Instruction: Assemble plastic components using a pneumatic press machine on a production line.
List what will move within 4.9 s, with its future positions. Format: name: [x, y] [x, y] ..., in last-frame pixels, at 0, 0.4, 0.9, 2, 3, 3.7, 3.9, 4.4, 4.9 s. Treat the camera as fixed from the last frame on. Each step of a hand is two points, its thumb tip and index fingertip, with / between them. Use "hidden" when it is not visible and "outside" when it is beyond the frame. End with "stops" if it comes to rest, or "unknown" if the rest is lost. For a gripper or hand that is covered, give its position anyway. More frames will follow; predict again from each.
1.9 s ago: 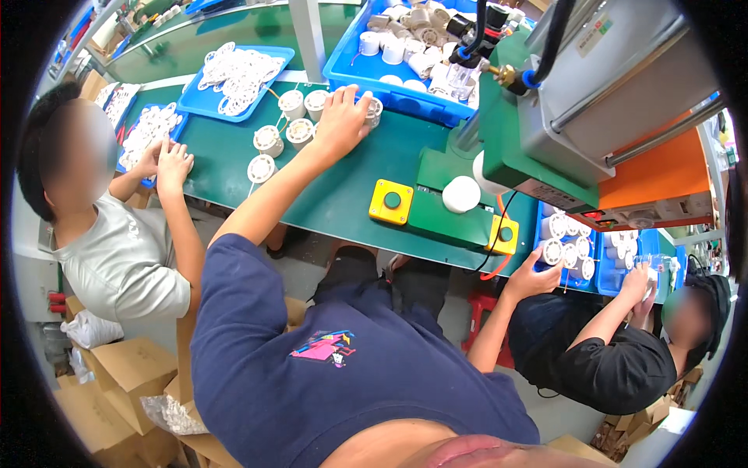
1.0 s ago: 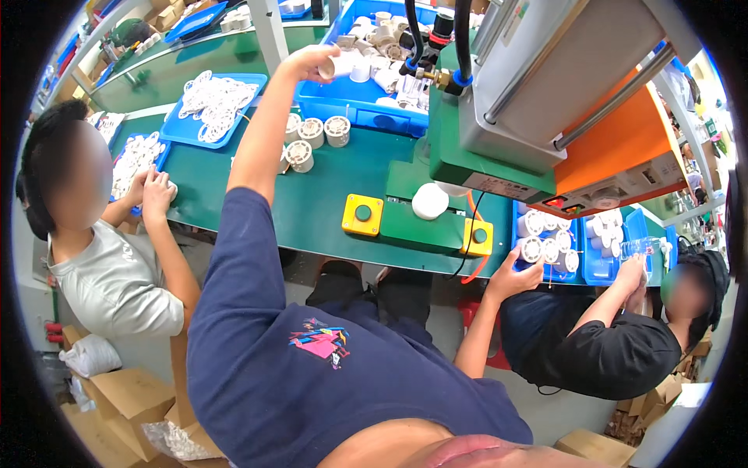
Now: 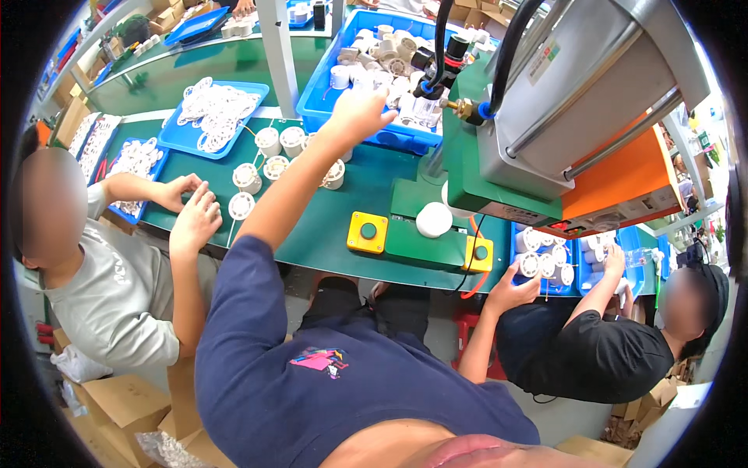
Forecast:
white cylindrical plastic housing: hidden hidden [381, 131] hidden [361, 148] stops
white cylindrical plastic housing: hidden hidden hidden hidden [361, 168] [354, 187] stops
left hand: [390, 122]/[380, 99] [391, 117]/[382, 98] [391, 134]/[382, 119] [401, 97]/[401, 84] [375, 192]/[382, 168] [369, 100]/[369, 79] [370, 95]/[365, 80] [376, 86]/[360, 73] [377, 96]/[367, 78]

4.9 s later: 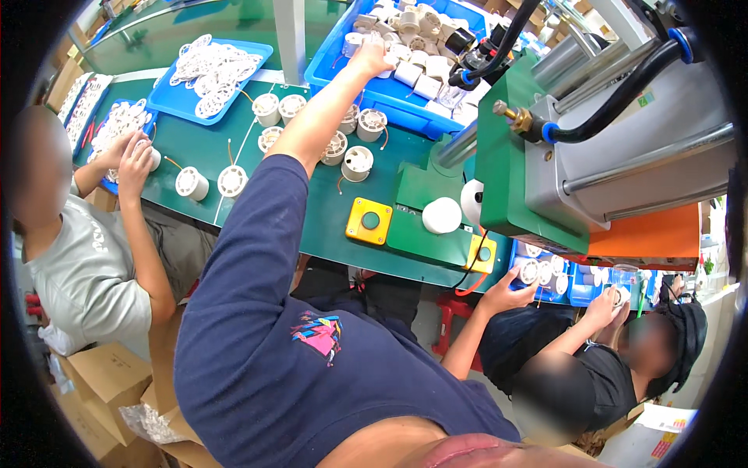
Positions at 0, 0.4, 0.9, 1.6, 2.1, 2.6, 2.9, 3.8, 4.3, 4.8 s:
left hand: [394, 70]/[386, 50] [370, 47]/[362, 36] [374, 59]/[363, 40] [378, 52]/[367, 42] [386, 50]/[355, 30] [388, 55]/[370, 40] [387, 44]/[364, 36] [391, 67]/[393, 48] [390, 55]/[390, 51] [369, 72]/[372, 64]

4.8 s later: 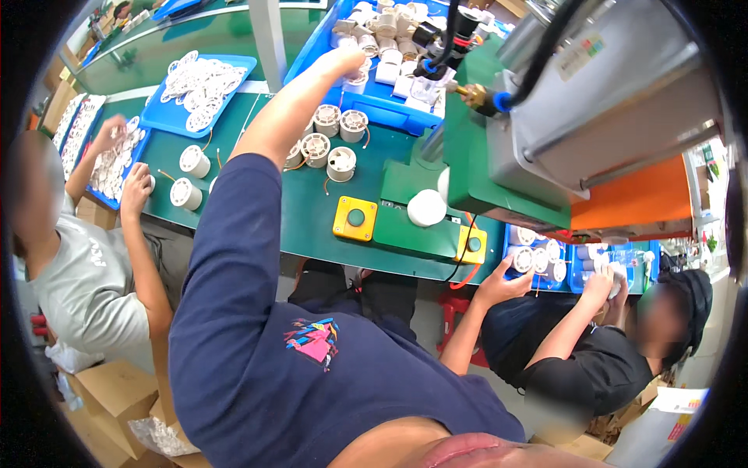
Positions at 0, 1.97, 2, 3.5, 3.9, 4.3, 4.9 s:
bunch of white cylindrical housings: [353, 70] [292, 169] stops
white cylindrical plastic housing: hidden [225, 180] [228, 181] [287, 218] [286, 217] [333, 221] [407, 183]
left hand: [350, 76]/[352, 68] [246, 190]/[210, 169] [246, 191]/[212, 170] [300, 236]/[268, 205] [301, 238]/[263, 208] [344, 245]/[307, 200] [422, 215]/[405, 160]
right hand: [510, 257]/[533, 266] [443, 253]/[443, 247] [424, 254]/[425, 248] [333, 163]/[347, 140] [346, 175]/[350, 144] [419, 243]/[426, 232] [462, 247]/[469, 241]

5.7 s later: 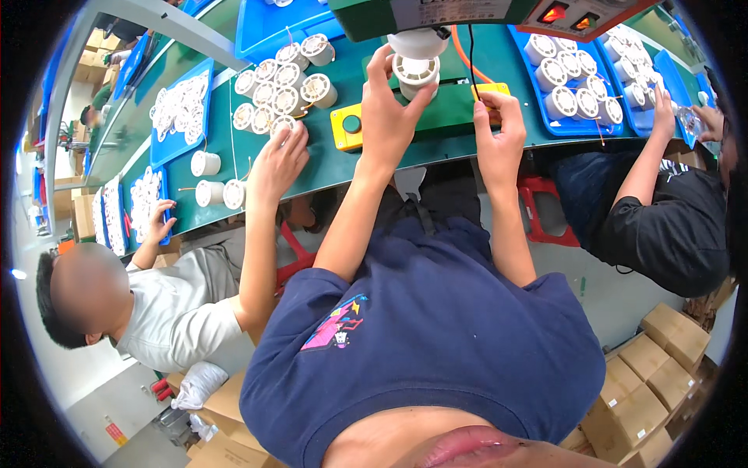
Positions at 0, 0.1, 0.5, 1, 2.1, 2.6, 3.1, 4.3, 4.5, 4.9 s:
white cylindrical plastic housing: [416, 73] [420, 71] [425, 67] [428, 62] [410, 63] [457, 99] [580, 105] [564, 110] stops
white cylindrical plastic housing: [235, 194] [235, 194] [235, 194] [235, 194] [235, 194] [235, 194] [231, 186] [364, 75] [413, 64] [414, 68]
left hand: [434, 87]/[389, 46] [437, 86]/[393, 46] [435, 92]/[385, 48] [355, 117]/[342, 97] [334, 168]/[309, 165] [263, 187]/[233, 201] [251, 181]/[225, 199] [394, 93]/[338, 63] [436, 82]/[387, 43] [436, 83]/[389, 46]
right hand: [480, 104]/[484, 97] [488, 103]/[492, 97] [488, 103]/[496, 92] [490, 104]/[496, 93] [407, 83]/[432, 50] [430, 107]/[476, 79] [558, 103]/[579, 103] [493, 111]/[510, 98] stops

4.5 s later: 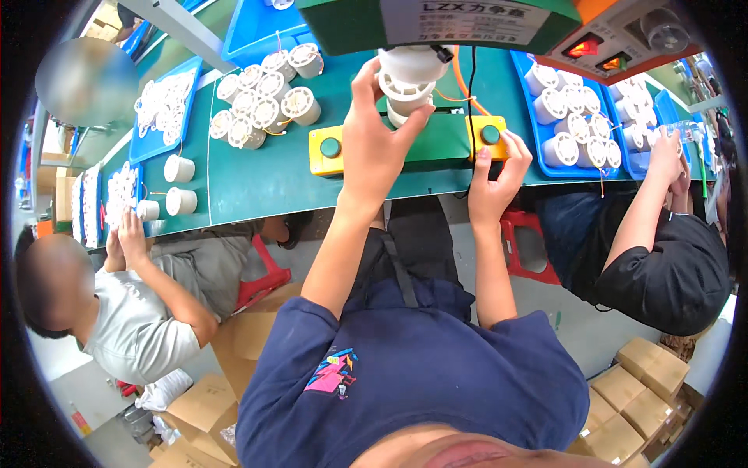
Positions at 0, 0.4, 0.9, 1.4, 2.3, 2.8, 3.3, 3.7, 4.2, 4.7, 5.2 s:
white cylindrical plastic housing: [406, 87] [407, 92] [417, 96] [417, 96] [416, 95] [536, 160] [567, 148] [560, 150] stops
white cylindrical plastic housing: hidden hidden hidden hidden hidden hidden hidden hidden [217, 174] [233, 179] [318, 125]
left hand: [428, 109]/[380, 60] [428, 110]/[382, 64] [341, 136]/[313, 114] [338, 145]/[319, 127] [229, 236]/[219, 231] [231, 228]/[216, 225] [229, 208]/[207, 217] [222, 200]/[197, 205] [233, 176]/[209, 184] [250, 180]/[228, 184] [345, 144]/[310, 121]
right hand: [483, 148]/[502, 134] [484, 148]/[502, 133] [484, 148]/[491, 132] [488, 146]/[494, 135] [393, 106]/[435, 75] [509, 155]/[550, 153] [552, 139]/[579, 143] [556, 157]/[587, 164] [536, 158]/[553, 150] [489, 147]/[504, 136] [480, 146]/[495, 133]

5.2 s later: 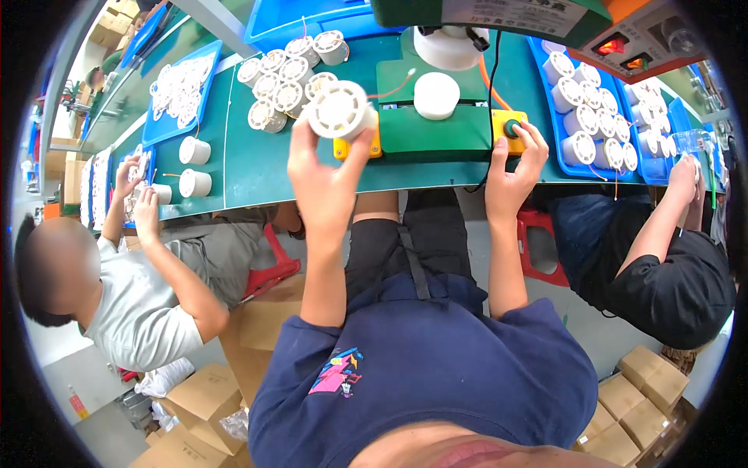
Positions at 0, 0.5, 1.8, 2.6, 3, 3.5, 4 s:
white cylindrical plastic housing: [340, 111] [435, 85] [445, 90] [442, 85] [418, 109] [582, 145] [585, 134]
left hand: [369, 130]/[334, 106] [454, 104]/[422, 70] [355, 130]/[345, 110] [352, 129]/[343, 108] [343, 128]/[334, 108] [356, 127]/[342, 109] [255, 204]/[235, 206]
right hand: [500, 140]/[515, 128] [499, 141]/[512, 129] [512, 134]/[515, 130] [430, 100]/[456, 73] [400, 132]/[450, 95] [565, 139]/[583, 141] [567, 127]/[600, 138]

